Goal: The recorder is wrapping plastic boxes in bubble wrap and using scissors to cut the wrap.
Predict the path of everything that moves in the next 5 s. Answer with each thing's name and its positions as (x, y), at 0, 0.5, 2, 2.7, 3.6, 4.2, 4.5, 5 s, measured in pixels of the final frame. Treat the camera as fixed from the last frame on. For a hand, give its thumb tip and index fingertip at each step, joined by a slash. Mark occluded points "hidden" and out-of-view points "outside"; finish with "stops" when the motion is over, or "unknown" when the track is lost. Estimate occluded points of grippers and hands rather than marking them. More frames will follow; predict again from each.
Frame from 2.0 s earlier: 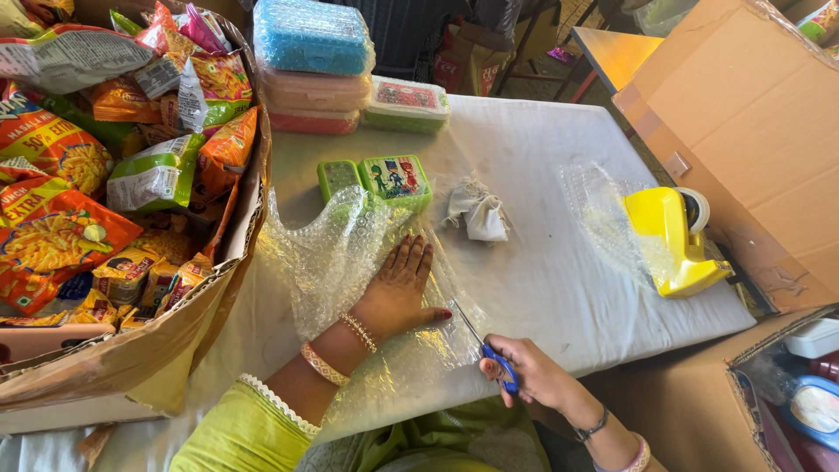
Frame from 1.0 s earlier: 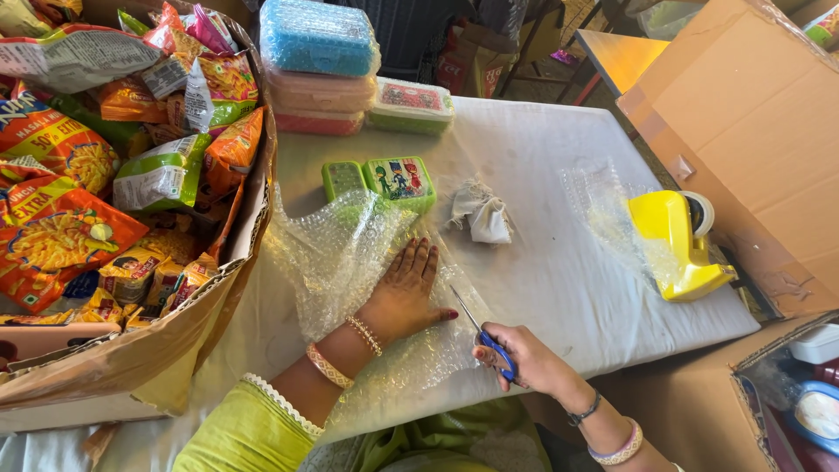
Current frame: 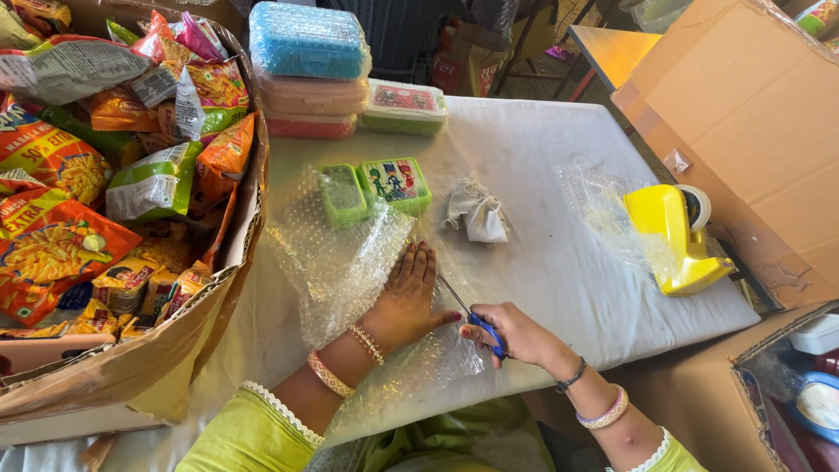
blue-handled scissors: (473, 319) (474, 311) (467, 294) (468, 282) (460, 260) (471, 261) (469, 274) (472, 276)
large bubble wrap sheet: (368, 296) (367, 299) (368, 304) (369, 303) (371, 313) (378, 294) (375, 305) (377, 304)
left hand: (460, 317)/(428, 248) (436, 299)/(419, 251) (446, 306)/(427, 259) (445, 312)/(429, 264) (447, 318)/(436, 268) (412, 220)/(376, 161) (423, 227)/(407, 181) (422, 228)/(413, 203)
right hand: (460, 329)/(475, 340) (462, 321)/(471, 333) (456, 308)/(470, 309) (455, 295)/(468, 296) (444, 283)/(466, 276) (460, 295)/(466, 283) (460, 314)/(466, 294) (460, 318)/(468, 295)

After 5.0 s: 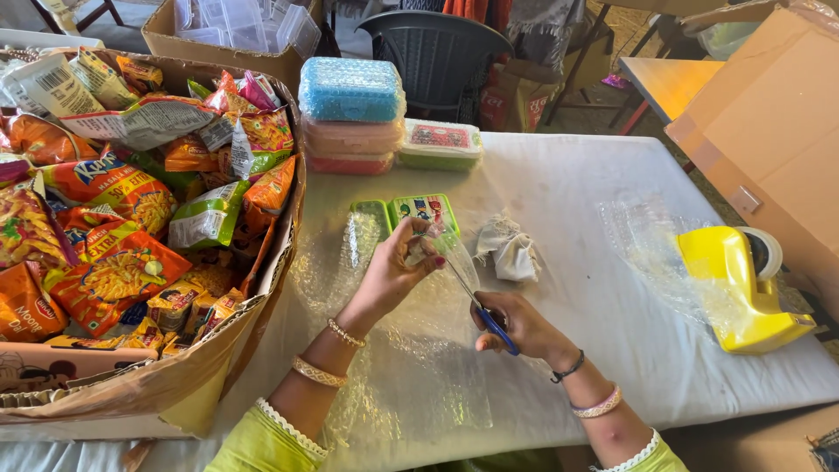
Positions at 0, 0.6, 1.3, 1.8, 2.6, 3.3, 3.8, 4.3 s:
blue-handled scissors: (481, 311) (477, 311) (475, 312) (476, 310) (559, 294) (569, 312) stops
large bubble wrap sheet: (400, 334) (399, 335) (399, 343) (401, 346) (418, 362) (416, 369) (411, 384) (398, 313)
narrow bubble wrap strip: hidden hidden hidden hidden (514, 262) (521, 276) (447, 276) (238, 444)
left hand: (444, 260)/(435, 237) (447, 271)/(438, 239) (452, 286)/(448, 246) (456, 292)/(457, 249) (441, 277)/(437, 265) (452, 295)/(447, 273) (432, 275)/(433, 239) outside
right hand: (478, 351)/(490, 327) (471, 345)/(483, 329) (466, 350)/(482, 325) (470, 341)/(481, 325) (537, 292)/(575, 268) (525, 257)/(519, 249) (424, 298)/(435, 241) (442, 302)/(440, 289)

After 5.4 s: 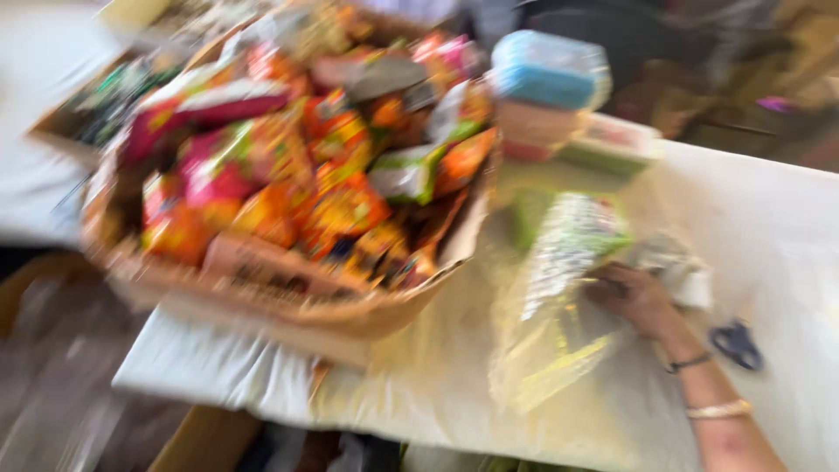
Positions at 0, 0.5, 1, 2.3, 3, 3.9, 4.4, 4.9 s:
large bubble wrap sheet: (557, 302) (567, 310) (569, 303) (621, 199) (567, 244) (588, 343) (638, 351) (548, 322)
right hand: (592, 294)/(589, 280) (604, 281)/(608, 263) (611, 273)/(614, 246) (666, 242)/(644, 220) (745, 220)/(726, 227) (643, 221)/(643, 216) (649, 225)/(648, 231) (625, 221)/(616, 216)

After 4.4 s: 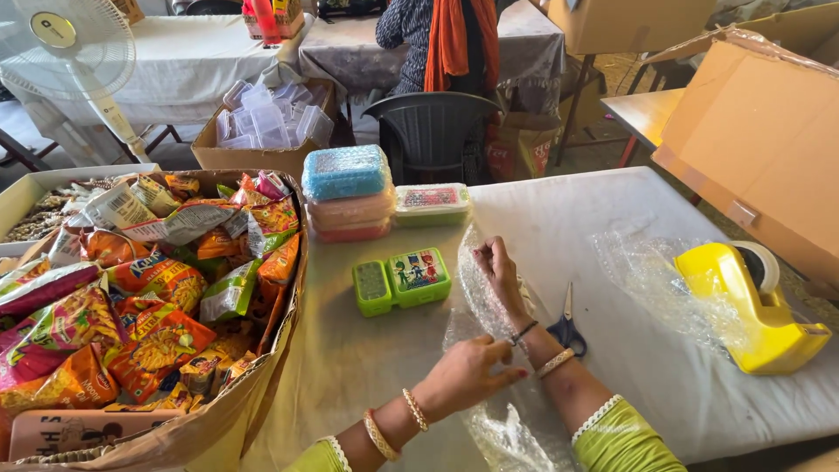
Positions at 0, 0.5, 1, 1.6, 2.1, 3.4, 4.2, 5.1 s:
green cartoon lunch box: (401, 281) (401, 281) (429, 271) (496, 252) (504, 251) (513, 248) (490, 209) (419, 292)
large bubble wrap sheet: (498, 361) (439, 362) (433, 347) (433, 318) (435, 308) (437, 345) (437, 341) (436, 357)
left hand: (521, 372)/(505, 353) (427, 306)/(434, 301) (430, 328)/(433, 300) (401, 287)/(412, 268) (362, 274)/(369, 267) (415, 345)/(417, 312) (424, 345)/(458, 328) (423, 378)/(447, 341)
right hand: (478, 249)/(482, 253) (477, 248)/(473, 246) (462, 249)/(462, 242) (496, 232)/(495, 236) (509, 399)/(499, 372) (533, 238)/(554, 221) (525, 221)/(545, 202) (455, 302)/(431, 276)

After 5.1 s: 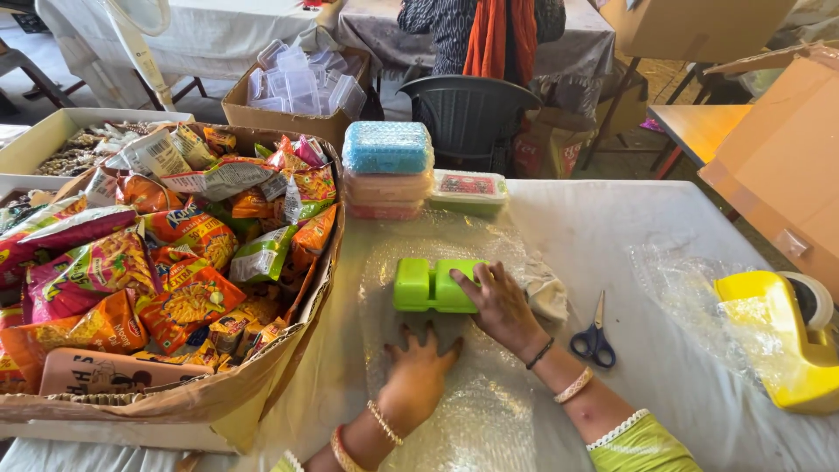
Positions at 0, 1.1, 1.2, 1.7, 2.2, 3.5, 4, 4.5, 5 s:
green cartoon lunch box: (440, 286) (440, 293) (440, 291) (466, 291) (455, 293) (448, 288) (455, 290) (456, 298) (458, 312)
large bubble wrap sheet: (448, 354) (459, 325) (461, 320) (470, 338) (464, 352) (467, 364) stops
left hand: (433, 373)/(461, 339) (428, 236)/(435, 216) (429, 229)/(430, 216) (439, 274)/(434, 275) (421, 319)/(430, 309) (438, 341)/(453, 324) (446, 324)/(440, 271) (440, 334)/(446, 266) (440, 349)/(450, 278)
right hand: (474, 300)/(454, 271) (464, 303)/(449, 282) (465, 302)/(449, 280) (447, 363)/(431, 330) (449, 384)/(445, 374) (461, 305)/(455, 294) (472, 286)/(466, 272) (498, 263)/(492, 254) (508, 257)/(500, 246)

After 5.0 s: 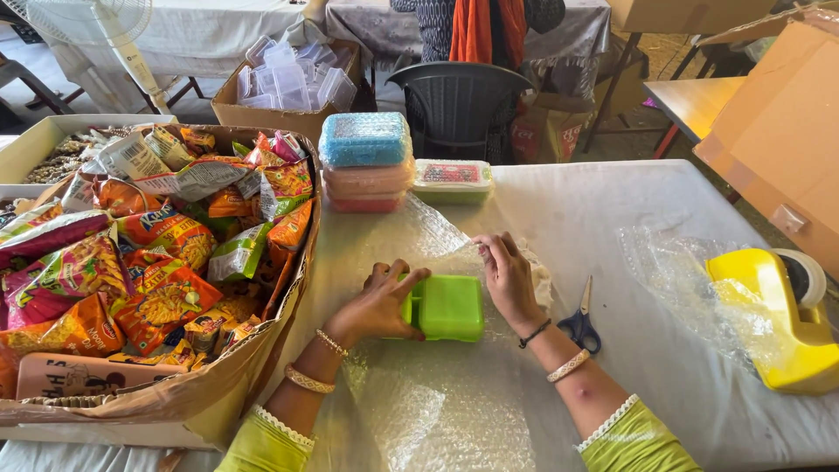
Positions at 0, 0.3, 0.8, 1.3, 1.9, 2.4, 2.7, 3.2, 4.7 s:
green cartoon lunch box: (437, 307) (441, 316) (437, 320) (441, 316) (442, 301) (434, 300) (441, 296) (449, 293) (426, 295)
large bubble wrap sheet: (443, 354) (436, 358) (427, 353) (442, 374) (456, 375) (454, 370) (453, 367) (457, 368) (449, 359)
left hand: (420, 344)/(430, 274) (419, 349)/(437, 279) (408, 336)/(424, 288) (426, 334)/(418, 309) (390, 323)/(401, 310) (372, 355)/(368, 352) (429, 306)/(426, 278) (432, 334)/(442, 274) (415, 353)/(442, 351)
right hand: (485, 250)/(476, 239) (489, 242)/(478, 232) (440, 289)/(428, 284) (449, 371)/(423, 360) (462, 342)/(441, 326) (460, 343)/(437, 336) (464, 346)/(435, 336) (469, 319)/(469, 290) (567, 331)/(572, 319)

